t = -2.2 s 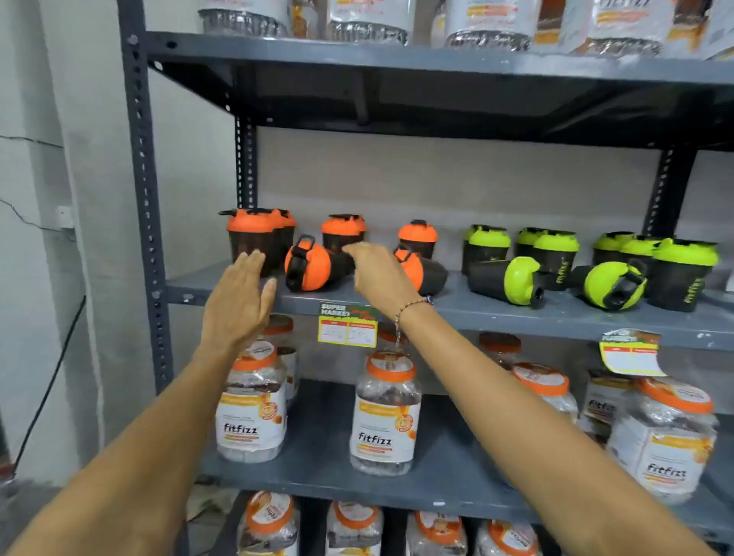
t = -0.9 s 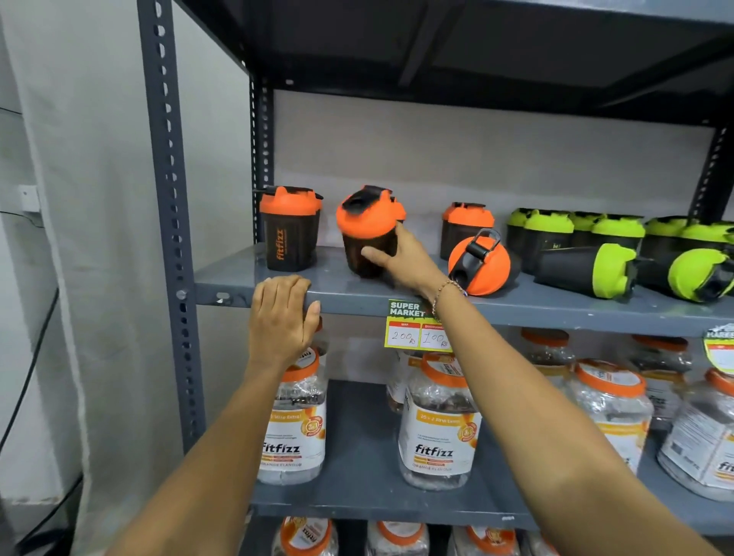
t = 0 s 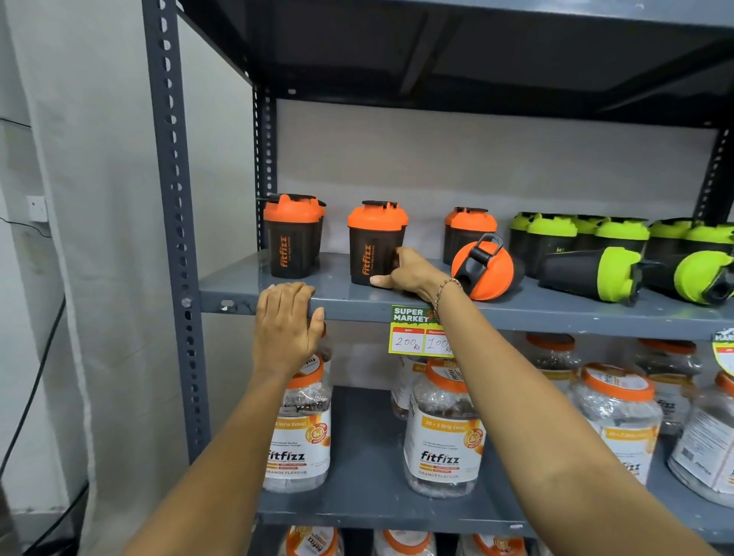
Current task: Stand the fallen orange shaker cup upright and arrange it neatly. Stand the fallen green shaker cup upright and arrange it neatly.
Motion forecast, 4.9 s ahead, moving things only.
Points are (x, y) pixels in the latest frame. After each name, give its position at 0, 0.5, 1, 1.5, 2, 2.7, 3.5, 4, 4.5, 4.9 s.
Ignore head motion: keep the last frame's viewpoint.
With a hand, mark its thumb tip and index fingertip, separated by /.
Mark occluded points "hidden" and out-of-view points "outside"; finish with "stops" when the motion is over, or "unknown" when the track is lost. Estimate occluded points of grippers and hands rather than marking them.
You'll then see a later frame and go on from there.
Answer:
black shaker cup with orange lid: (487, 269) (487, 269) (487, 269) (474, 268) (487, 243) (471, 249) stops
black shaker cup with green lid and raised loop: (592, 274) (592, 274) (592, 274) (592, 274) (592, 274) (592, 274) (592, 274) (600, 274) (567, 274) (554, 268)
left hand: (316, 306)/(304, 291) (319, 307)/(308, 291) (417, 309)/(404, 295) (450, 313)/(430, 303) (447, 311)/(429, 302) (442, 312)/(426, 301) (548, 323)/(530, 306) (560, 321)/(542, 307) (561, 321)/(537, 307) (558, 323)/(535, 305)
right hand: (370, 281)/(379, 261) (381, 272)/(390, 256) (563, 258)/(542, 240) (504, 294)/(492, 245) (491, 263)/(495, 245) (479, 268)/(473, 255) (661, 231)/(645, 229) (654, 285)/(627, 250) (621, 284)/(579, 239) (566, 295)/(555, 245)

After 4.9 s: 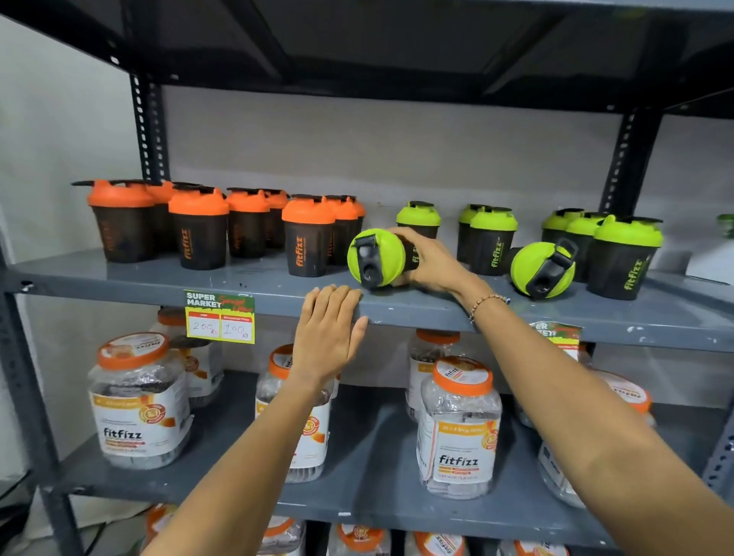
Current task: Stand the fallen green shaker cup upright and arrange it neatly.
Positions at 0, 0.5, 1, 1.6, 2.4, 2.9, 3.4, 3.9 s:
black shaker cup with green lid and raised loop: (382, 257) (416, 243) (399, 243) stops
black shaker cup with green lid: (541, 269) (541, 269) (541, 269) (541, 269) (533, 268) (501, 265) (508, 239) (499, 249)
left hand: (360, 312)/(350, 294) (360, 313)/(352, 295) (360, 314)/(353, 298) (432, 317)/(425, 304) (486, 321)/(471, 303) (484, 322)/(470, 303) (463, 319)/(447, 301) (465, 304)/(449, 308)
right hand: (389, 285)/(386, 234) (415, 252)/(415, 245) (401, 251)/(398, 251) (559, 227)/(553, 216) (544, 294)/(541, 246) (516, 286)/(512, 247) (522, 248)/(508, 245) (514, 255)/(499, 254)

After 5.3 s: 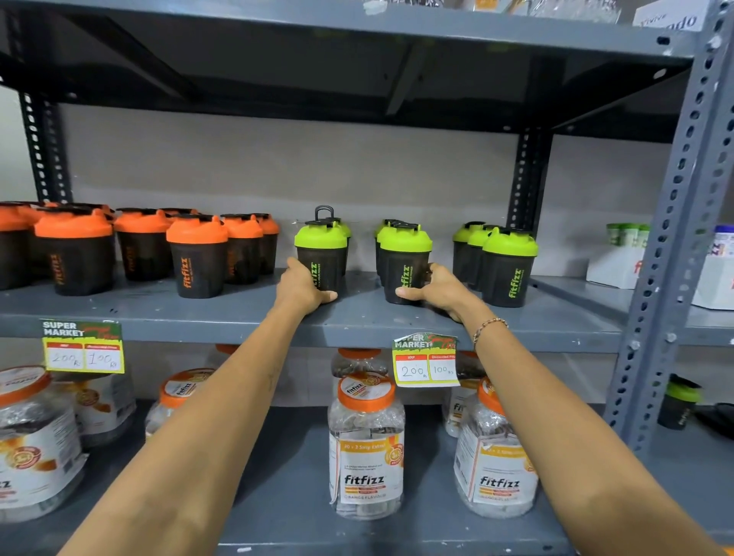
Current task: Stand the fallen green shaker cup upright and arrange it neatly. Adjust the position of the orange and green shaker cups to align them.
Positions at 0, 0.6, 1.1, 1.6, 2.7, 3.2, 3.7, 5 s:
black shaker cup with orange lid: (77, 252) (77, 252) (77, 252) (77, 252) (77, 252) (77, 252) (80, 246) (112, 248)
black shaker cup with orange lid: (198, 257) (198, 257) (198, 257) (198, 257) (198, 257) (198, 257) (196, 255) (222, 256)
left hand: (336, 294)/(301, 272) (335, 294)/(301, 272) (334, 294)/(301, 272) (331, 289)/(283, 268) (415, 295)/(376, 279) (214, 261)/(220, 268) (100, 282)/(30, 259) (115, 288)/(85, 270)
right hand: (394, 294)/(407, 275) (397, 297)/(408, 278) (395, 295)/(407, 277) (417, 287)/(432, 275) (487, 300)/(536, 284) (258, 283)/(264, 290) (152, 275)/(224, 262) (193, 295)/(229, 284)

